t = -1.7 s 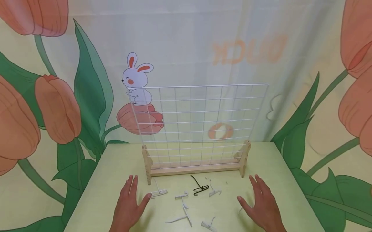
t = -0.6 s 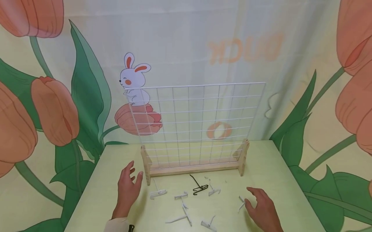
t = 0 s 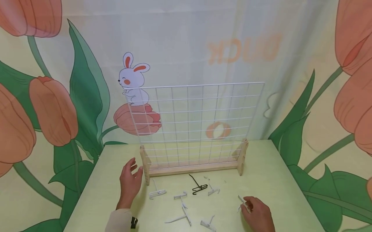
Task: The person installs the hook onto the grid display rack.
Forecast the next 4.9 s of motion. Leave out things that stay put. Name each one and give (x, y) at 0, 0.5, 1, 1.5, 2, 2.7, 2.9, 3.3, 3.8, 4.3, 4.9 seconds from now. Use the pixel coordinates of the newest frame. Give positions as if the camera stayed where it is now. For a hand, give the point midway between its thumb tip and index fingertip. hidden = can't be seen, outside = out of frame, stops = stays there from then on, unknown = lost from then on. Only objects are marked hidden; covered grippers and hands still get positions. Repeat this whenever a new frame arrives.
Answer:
white metal hook: (242, 202) (242, 202) (242, 202) (243, 202) (244, 201) (244, 201) (243, 200) (243, 200) (242, 202) (242, 193) (243, 180)
right hand: (238, 195) (238, 199) (240, 198) (241, 196) (242, 193) (240, 196) (240, 196) (240, 196) (239, 193) (240, 186) (240, 173)

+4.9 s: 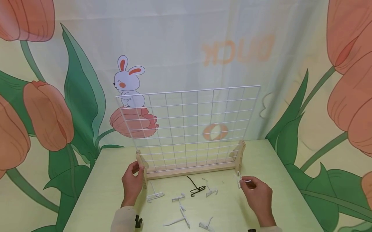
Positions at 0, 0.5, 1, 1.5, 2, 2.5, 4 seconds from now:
white metal hook: (240, 181) (237, 169) (233, 157) (229, 147) (230, 137) (231, 130) (230, 131)
right hand: (237, 174) (235, 165) (232, 155) (228, 146) (230, 136) (229, 129) (227, 130)

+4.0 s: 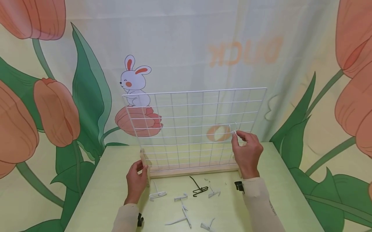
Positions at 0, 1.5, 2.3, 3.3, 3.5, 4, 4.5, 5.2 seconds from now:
right hand: (232, 132) (228, 155) (220, 171) (211, 180) (210, 181) (208, 181) (215, 178) (214, 181)

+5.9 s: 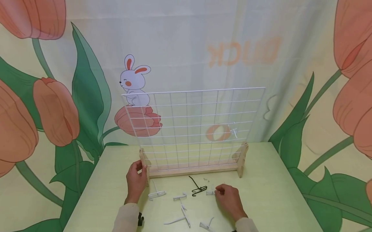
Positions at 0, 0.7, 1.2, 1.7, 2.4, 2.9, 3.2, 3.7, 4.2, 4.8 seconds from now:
white metal hook: (211, 193) (212, 193) (212, 194) (212, 194) (212, 194) (211, 194) (212, 194) (212, 194) (213, 192) (212, 181)
right hand: (213, 185) (211, 190) (210, 191) (213, 187) (212, 188) (212, 190) (212, 190) (212, 189) (213, 186) (212, 178)

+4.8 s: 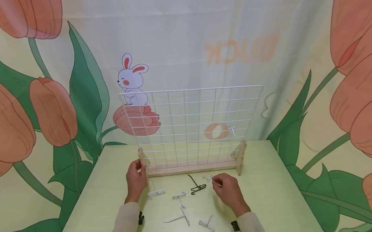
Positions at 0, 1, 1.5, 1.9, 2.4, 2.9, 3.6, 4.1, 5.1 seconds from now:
white metal hook: (211, 179) (211, 161) (213, 149) (213, 137) (215, 126) (222, 112) (223, 105) (222, 108) (221, 108)
right hand: (211, 176) (211, 157) (214, 145) (214, 135) (216, 125) (222, 112) (222, 105) (219, 110) (219, 132)

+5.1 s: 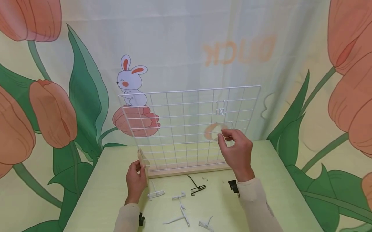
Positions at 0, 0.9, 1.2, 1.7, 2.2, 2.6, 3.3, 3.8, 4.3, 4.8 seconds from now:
right hand: (218, 132) (214, 172) (210, 185) (208, 203) (206, 212) (203, 214) (205, 213) (207, 213) (206, 218) (206, 220)

